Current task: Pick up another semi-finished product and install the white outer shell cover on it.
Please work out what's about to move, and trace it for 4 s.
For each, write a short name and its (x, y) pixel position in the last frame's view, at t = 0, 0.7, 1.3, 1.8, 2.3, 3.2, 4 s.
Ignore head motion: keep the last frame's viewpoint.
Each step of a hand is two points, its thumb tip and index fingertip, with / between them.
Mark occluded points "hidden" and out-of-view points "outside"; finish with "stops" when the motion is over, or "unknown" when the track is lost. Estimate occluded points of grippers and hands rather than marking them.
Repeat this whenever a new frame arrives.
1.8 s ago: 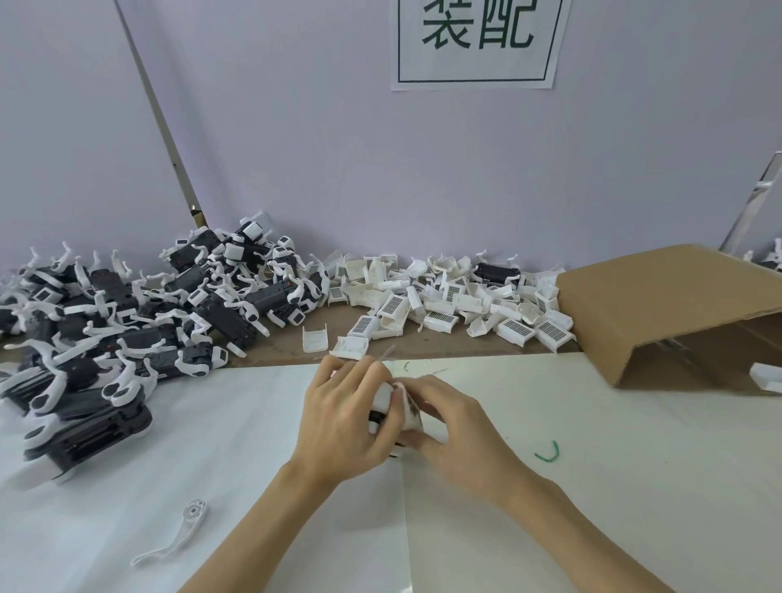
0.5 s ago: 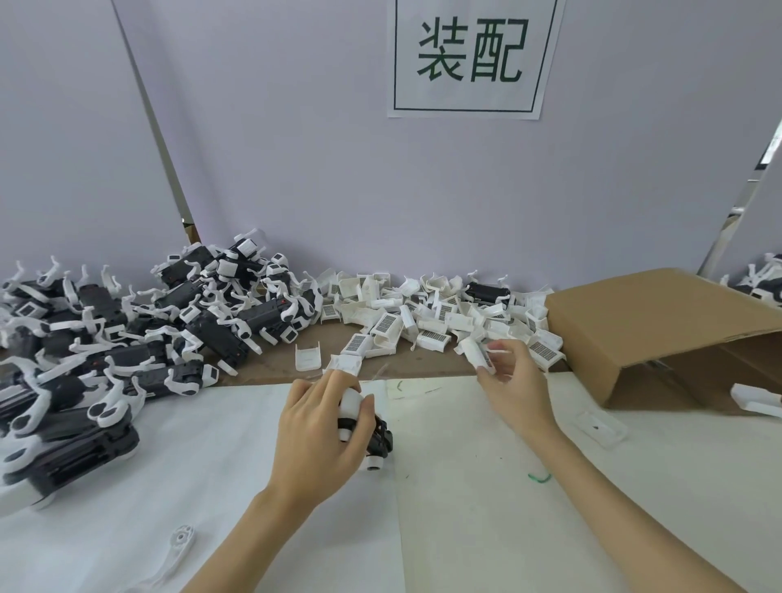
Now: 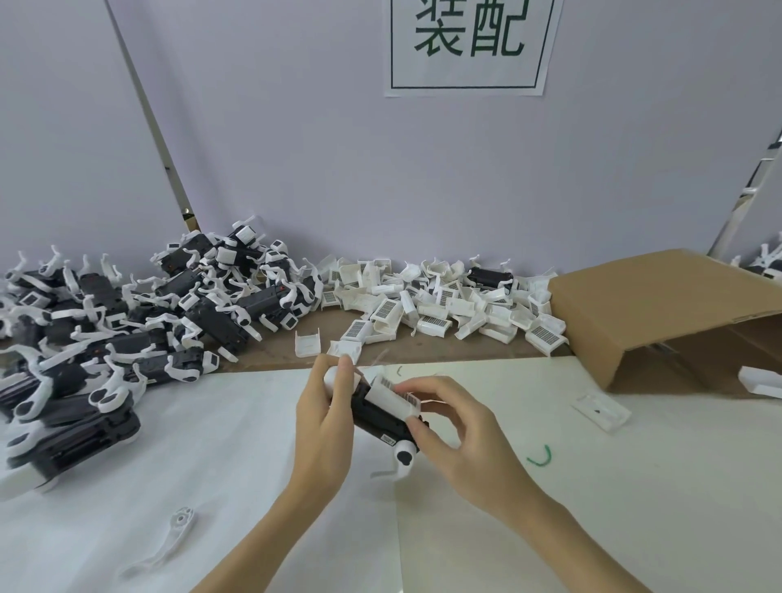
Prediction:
black and white robot dog toy: (379, 418) (393, 419) (404, 399) (416, 399) (416, 404) (422, 417) (423, 422)
white shell cover with grille: (392, 399) (404, 411) (412, 412) (425, 412) (426, 416) (440, 396) (430, 414)
left hand: (345, 358)/(357, 385) (372, 364)/(378, 376) (396, 390)/(392, 356) (408, 407)/(398, 360) (412, 408)/(396, 357) (405, 404)/(406, 382) (406, 381)/(414, 389)
right hand: (414, 417)/(400, 390) (390, 445)/(407, 408) (422, 414)/(417, 378) (441, 415)/(426, 377) (432, 419)/(423, 390) (432, 407)/(428, 385) (421, 438)/(427, 407)

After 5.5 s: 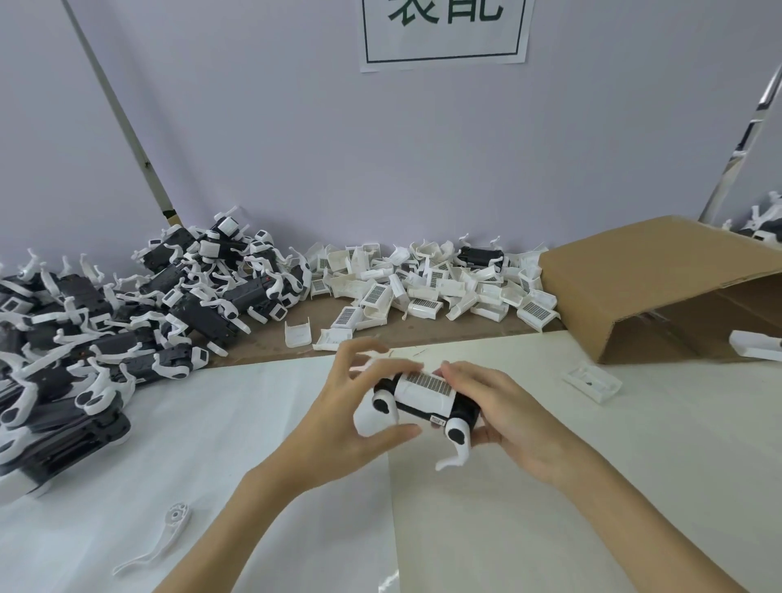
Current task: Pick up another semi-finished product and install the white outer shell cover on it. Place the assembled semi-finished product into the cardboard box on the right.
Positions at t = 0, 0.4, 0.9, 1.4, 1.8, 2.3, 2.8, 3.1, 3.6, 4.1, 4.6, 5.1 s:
black and white robot dog toy: (424, 402) (399, 387) (405, 381) (416, 384) (406, 380) (417, 378) (416, 389) (429, 340) hidden hidden hidden hidden
white shell cover with grille: (425, 390) (402, 375) (407, 371) (424, 385) (416, 375) hidden hidden hidden hidden hidden hidden hidden
black and white robot dog toy: (247, 293) (247, 293) (247, 293) (247, 293) (247, 293) (247, 293) (247, 293) (247, 293) (247, 293) (254, 287) (282, 297) (436, 362)
left hand: (420, 424)/(418, 366) (401, 389)/(395, 365) (403, 366)/(385, 350) (420, 399)/(398, 332) (410, 380)/(379, 364) (438, 391)/(399, 377) (385, 365)/(383, 360) (342, 353)/(365, 355) (366, 374)/(375, 389) (288, 305)/(284, 262) (293, 320)/(316, 309) (380, 354)/(403, 324)
right hand: (438, 365)/(424, 389) (433, 378)/(425, 356) (418, 399)/(419, 368) (435, 384)/(426, 376) (424, 386)/(410, 368) (446, 363)/(414, 369) (432, 369)/(416, 354) (455, 330)/(439, 348) (518, 274)/(484, 285) (466, 315)/(433, 326) (457, 318)/(423, 335) (451, 347)/(432, 332)

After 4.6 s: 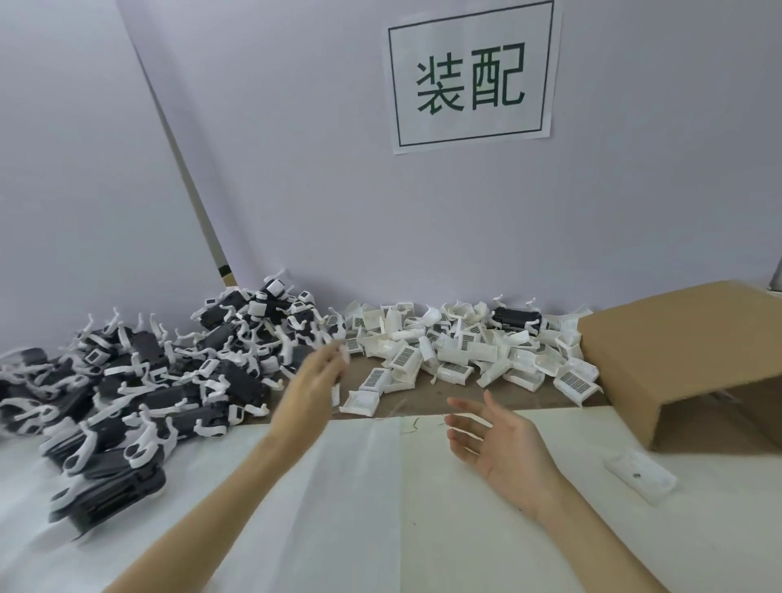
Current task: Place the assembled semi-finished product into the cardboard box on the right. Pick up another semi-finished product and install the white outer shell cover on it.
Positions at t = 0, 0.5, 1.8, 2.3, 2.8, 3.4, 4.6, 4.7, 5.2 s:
black and white robot dog toy: (308, 363) (441, 449) (426, 443) (426, 434) (419, 436) (456, 459) (426, 480) (426, 474) (419, 460)
left hand: (320, 384)/(342, 374) (394, 429)/(416, 401) (399, 470)/(407, 416) (398, 423)/(397, 409) (402, 439)/(402, 416) (427, 481)/(454, 464) (434, 446)/(434, 447) (419, 437)/(425, 437) (423, 487)/(404, 410)
right hand: (480, 391)/(446, 405) (469, 425)/(450, 408) (499, 400)/(450, 435) (467, 437)/(459, 406) (467, 426)/(453, 424) (473, 419)/(451, 442) (446, 480)/(422, 441) (441, 479)/(427, 435) (445, 489)/(462, 407)

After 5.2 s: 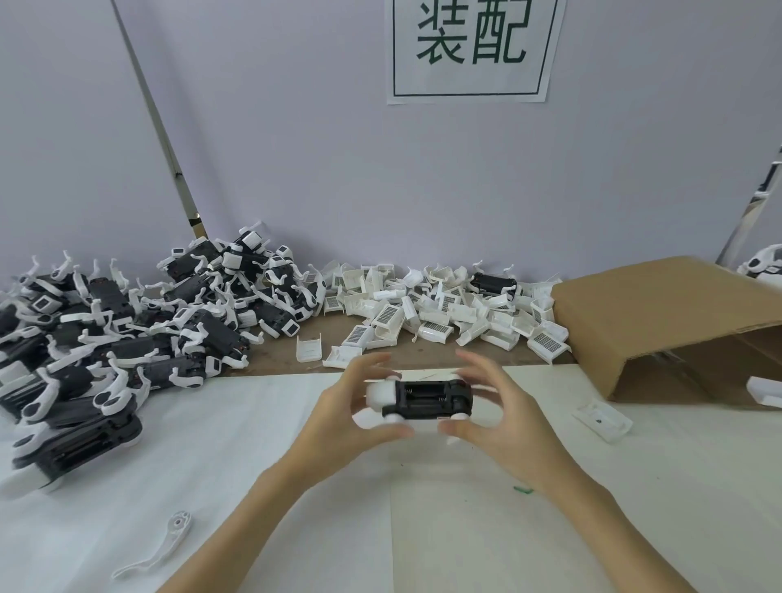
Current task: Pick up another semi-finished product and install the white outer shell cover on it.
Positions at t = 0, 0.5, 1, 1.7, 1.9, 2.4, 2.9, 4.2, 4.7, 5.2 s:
black and white robot dog toy: (423, 399) (423, 398) (406, 398) (410, 407) (412, 406) (414, 420) (412, 400) (411, 393) (424, 410) (411, 404)
white shell cover with grille: hidden hidden hidden (462, 363) (451, 371) (412, 402) (413, 388) (418, 398) (424, 400) (411, 393)
left hand: (414, 430)/(397, 360) (412, 391)/(397, 360) (387, 378)/(384, 401) (392, 382)/(389, 405) (394, 383)/(392, 402) (393, 387)/(403, 388) (407, 400)/(408, 366) (407, 397)/(395, 372) (428, 427)/(421, 378) (414, 406)/(404, 380)
right hand: (436, 431)/(452, 358) (456, 393)/(459, 353) (460, 357)/(450, 335) (463, 347)/(468, 347) (457, 358)/(455, 350) (423, 401)/(417, 398) (411, 417)/(415, 373) (415, 404)/(426, 387) (440, 375)/(423, 381) (414, 419)/(414, 376)

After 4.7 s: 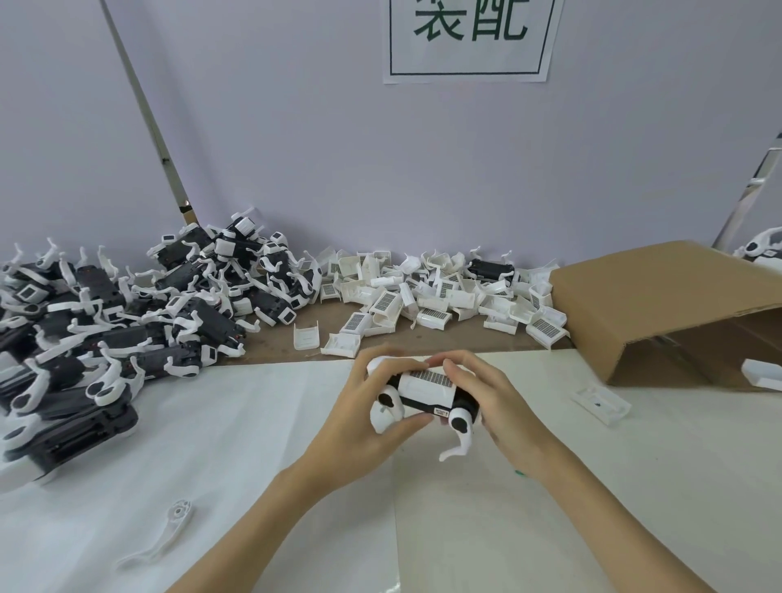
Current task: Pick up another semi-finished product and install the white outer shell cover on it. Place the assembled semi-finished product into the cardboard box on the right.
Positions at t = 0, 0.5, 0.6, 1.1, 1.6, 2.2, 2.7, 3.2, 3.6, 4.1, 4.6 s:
black and white robot dog toy: (426, 396) (413, 390) (417, 385) (424, 387) (403, 375) (406, 376) (699, 188) hidden hidden hidden hidden
white shell cover with grille: (426, 386) (413, 379) (415, 374) (424, 373) (407, 366) (406, 375) hidden hidden hidden hidden hidden
black and white robot dog toy: (215, 324) (215, 324) (215, 324) (215, 324) (215, 324) (215, 324) (215, 324) (215, 324) (223, 320) (450, 354) (453, 345)
left hand: (430, 413)/(423, 364) (416, 392)/(406, 367) (426, 393)/(407, 353) (425, 376)/(429, 359) (381, 358)/(384, 363) (393, 403)/(386, 351) (370, 368)/(378, 371) (351, 379)/(345, 369) (253, 340)/(259, 315) (412, 326)/(417, 324) (382, 335)/(403, 350)
right hand: (443, 360)/(425, 367) (416, 405)/(415, 362) (424, 397)/(416, 355) (445, 404)/(420, 354) (423, 381)/(413, 357) (430, 408)/(428, 344) (659, 225)/(607, 225) (537, 333)/(509, 332) (517, 335)/(486, 340) (495, 341)/(470, 346) (466, 345)/(460, 350)

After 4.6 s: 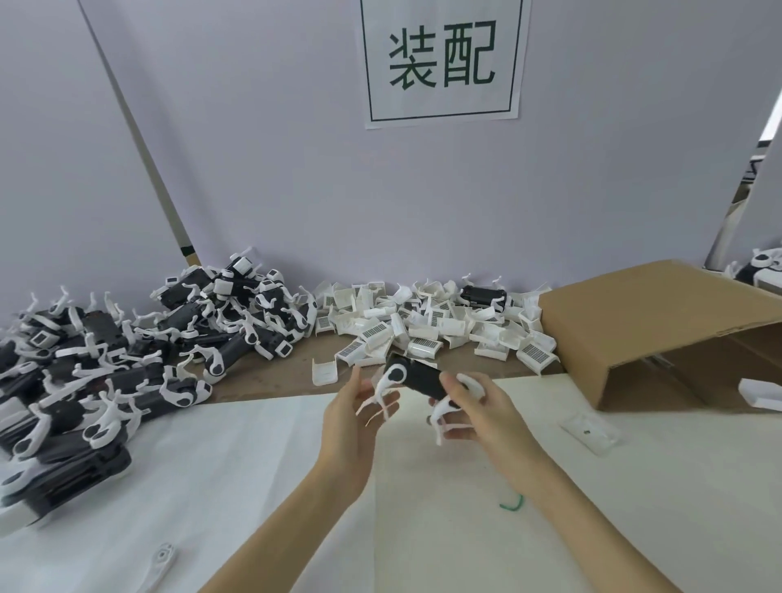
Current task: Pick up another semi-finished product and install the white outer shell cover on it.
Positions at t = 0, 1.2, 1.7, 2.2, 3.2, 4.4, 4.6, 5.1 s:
black and white robot dog toy: (422, 379) (440, 407) (431, 413) (422, 382) (414, 396) (386, 401) (378, 401) (374, 403)
white shell cover with grille: (332, 377) (332, 377) (332, 377) (332, 377) (332, 377) (332, 377) (332, 377) (428, 357)
left hand: (364, 369)/(386, 383) (407, 414)/(417, 372) (407, 384)/(407, 381) (412, 387)/(387, 374) (421, 385)/(413, 357) (376, 389)/(370, 380) (362, 394)/(362, 393) (366, 396)/(364, 394)
right hand: (441, 377)/(442, 380) (460, 362)/(441, 400) (461, 364)/(455, 387) (426, 411)/(425, 394) (433, 411)/(417, 381) (443, 387)/(421, 387) (455, 389)/(422, 366) (438, 365)/(434, 364)

